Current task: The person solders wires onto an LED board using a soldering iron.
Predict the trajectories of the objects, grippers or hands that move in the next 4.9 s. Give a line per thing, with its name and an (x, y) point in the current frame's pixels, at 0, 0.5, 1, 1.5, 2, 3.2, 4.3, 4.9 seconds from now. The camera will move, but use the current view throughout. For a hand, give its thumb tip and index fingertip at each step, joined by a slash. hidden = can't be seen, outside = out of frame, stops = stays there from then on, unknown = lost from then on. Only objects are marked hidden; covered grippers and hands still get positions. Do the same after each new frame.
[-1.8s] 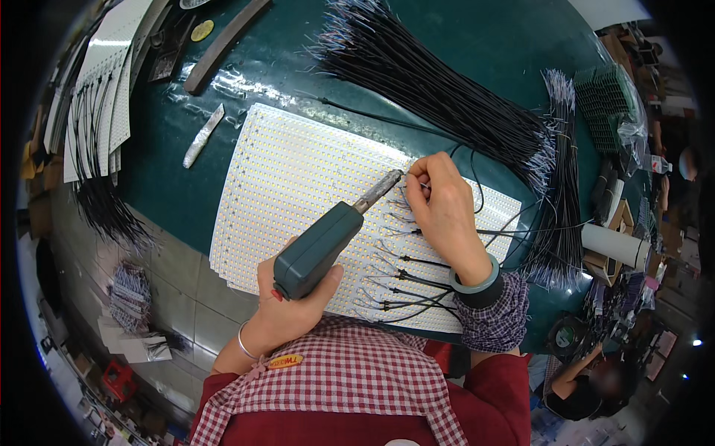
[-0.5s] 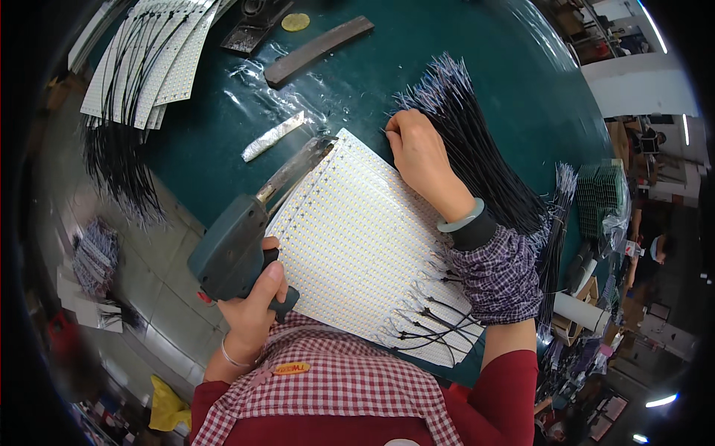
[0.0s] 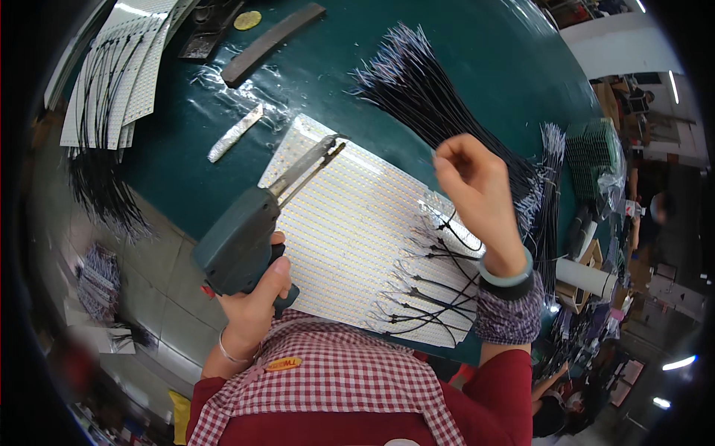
dark green soldering gun: (244, 235) (329, 236) (351, 241) (346, 245) (336, 241) (347, 242) (192, 286) (175, 315)
white LED board with attached wires: (371, 236) (371, 236) (371, 236) (371, 236) (371, 236) (371, 236) (364, 232) (380, 211)
single black cable: (449, 221) (477, 189) (474, 187) (473, 187) (480, 196) (477, 194) hidden (474, 227)
left hand: (279, 261)/(268, 232) (353, 270)/(346, 246) (368, 269)/(361, 260) (364, 274)/(358, 264) (359, 272)/(350, 246) (365, 270)/(358, 253) (226, 288)/(208, 269) (203, 309)/(190, 297)
right hand: (440, 159)/(441, 159) (433, 200)/(436, 197) (435, 200)/(440, 200) (435, 200)/(441, 200) (438, 204)/(440, 201) (433, 197)/(440, 197) (439, 202)/(445, 190) (317, 304)/(306, 269)

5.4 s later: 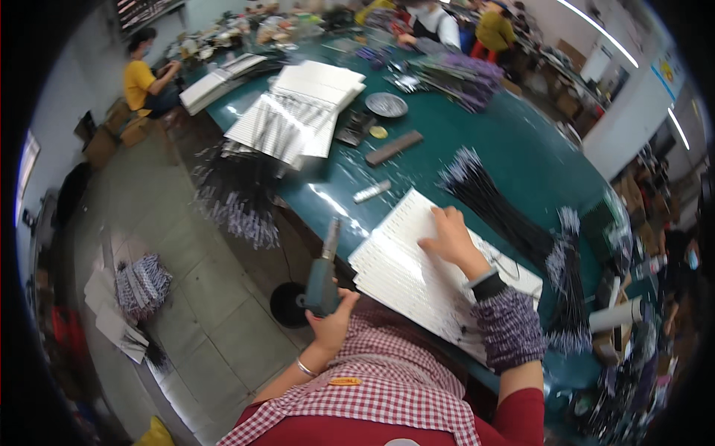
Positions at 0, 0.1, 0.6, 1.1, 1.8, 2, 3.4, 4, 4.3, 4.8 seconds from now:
dark green soldering gun: (323, 284) (340, 281) (307, 268) (330, 256) (418, 285) (358, 264) (329, 199) (391, 235) (404, 243) (411, 254)
white LED board with attached wires: (441, 271) (441, 273) (498, 259) (542, 303) (594, 366) (604, 289) (459, 265) (444, 276) stops
left hand: (355, 293)/(338, 279) (365, 292)/(350, 281) (337, 270)/(323, 258) (366, 267)/(352, 249) (456, 339)/(447, 287) (444, 264)/(409, 217) (353, 230)/(345, 214) (412, 262)/(404, 241) (419, 266)/(414, 251) (425, 274)/(418, 262)
right hand: (423, 242)/(435, 207) (421, 244)/(433, 207) (555, 222)/(559, 194) unknown

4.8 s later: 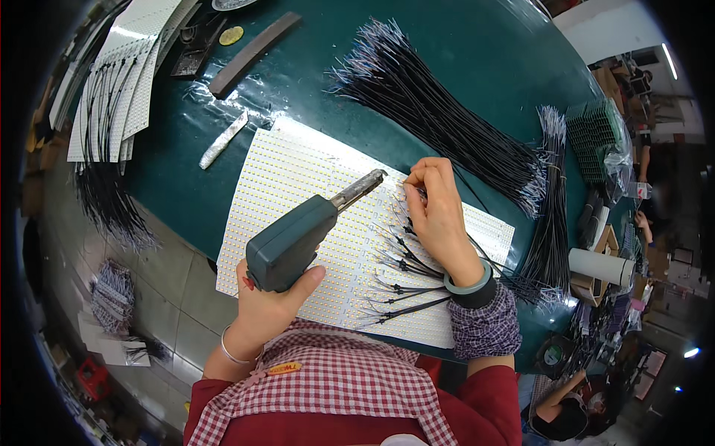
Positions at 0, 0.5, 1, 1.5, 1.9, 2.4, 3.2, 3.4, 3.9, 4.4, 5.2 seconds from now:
dark green soldering gun: (294, 240) (308, 243) (315, 247) (295, 252) (291, 253) (296, 257) (313, 261) (299, 264) (287, 266) (293, 268) (313, 271)
left hand: (321, 270)/(308, 246) (333, 270)/(323, 255) (336, 273)/(328, 262) (322, 281)/(310, 255) (318, 280)/(306, 261) (322, 284)/(311, 268) (332, 285)/(324, 275) (323, 290)/(315, 277) (314, 292)/(304, 276) (319, 296)/(308, 283) (329, 299)/(315, 280)
right hand: (408, 188)/(416, 181) (404, 192)/(411, 187) (404, 193)/(410, 187) (404, 193)/(411, 186) (402, 203)/(409, 197) (402, 200)/(406, 195) (402, 200)/(406, 195) (402, 199)/(405, 195) (406, 204)/(410, 199) (400, 211)/(403, 207) (401, 212)/(403, 208)

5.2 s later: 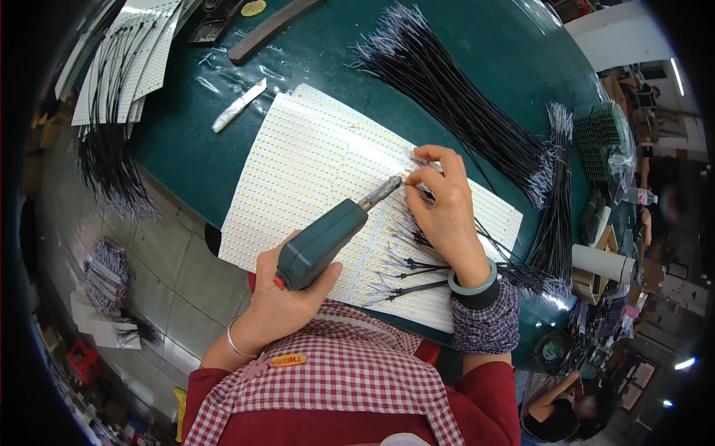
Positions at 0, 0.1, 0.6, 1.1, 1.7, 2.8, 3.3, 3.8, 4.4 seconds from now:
dark green soldering gun: (324, 241) (320, 240) (297, 241) (295, 245) (311, 251) (291, 254) (291, 255) (295, 258) (304, 266)
left hand: (339, 272)/(325, 251) (337, 271)/(323, 254) (323, 270)/(313, 250) (321, 276)/(311, 255) (330, 282)/(317, 264) (318, 284)/(307, 262) (316, 285)/(308, 265) (319, 288)/(311, 270) (324, 292)/(315, 274)
right hand: (415, 187)/(418, 183) (413, 187)/(416, 182) (417, 188)/(420, 182) (412, 192)/(414, 188) (413, 198)/(417, 195) (425, 203)/(424, 195) (411, 213)/(419, 209) (411, 216)/(416, 212) (407, 207)/(410, 203)

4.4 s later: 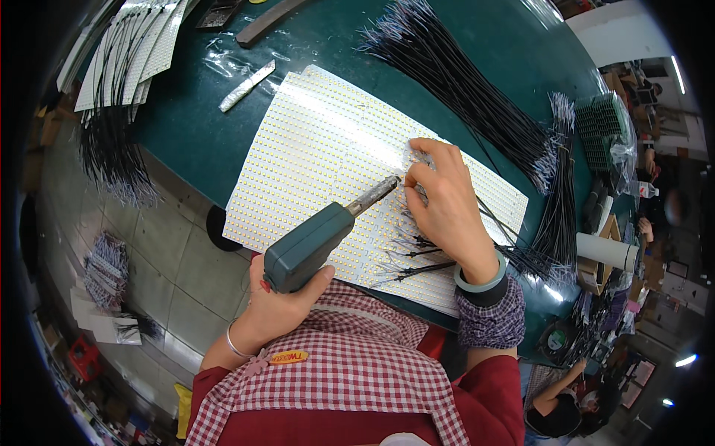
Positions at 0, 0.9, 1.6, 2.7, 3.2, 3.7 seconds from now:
dark green soldering gun: (312, 244) (305, 249) (294, 249) (307, 256) (307, 256) (296, 258)
left hand: (331, 271)/(322, 253) (328, 274)/(322, 263) (318, 274)/(310, 254) (326, 282)/(320, 267) (325, 283)/(320, 269) (319, 282)/(314, 268)
right hand: (415, 186)/(418, 183) (415, 181)/(417, 178) (414, 204)/(420, 198) stops

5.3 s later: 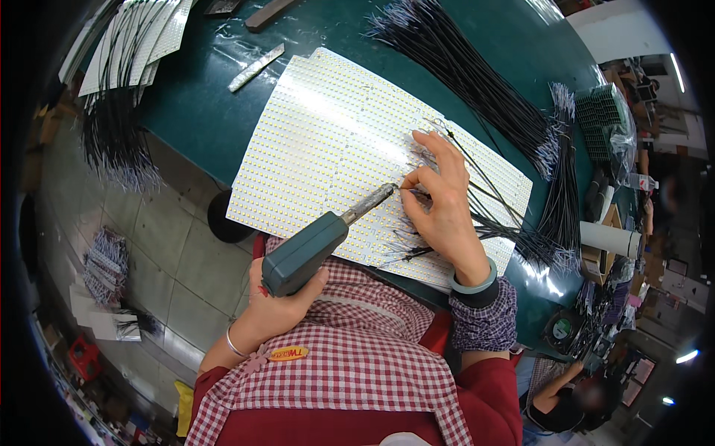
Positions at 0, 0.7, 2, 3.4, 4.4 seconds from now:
dark green soldering gun: (307, 251) (298, 252) (294, 258) (297, 263) (293, 269)
left hand: (324, 275)/(321, 256) (321, 276)/(316, 257) (316, 283)/(311, 264) (318, 286)/(311, 272) (313, 290)/(307, 279)
right hand: (412, 192)/(414, 189) (411, 192)/(414, 188) (411, 199)/(415, 197) (410, 200)/(415, 194) (407, 212)/(409, 208)

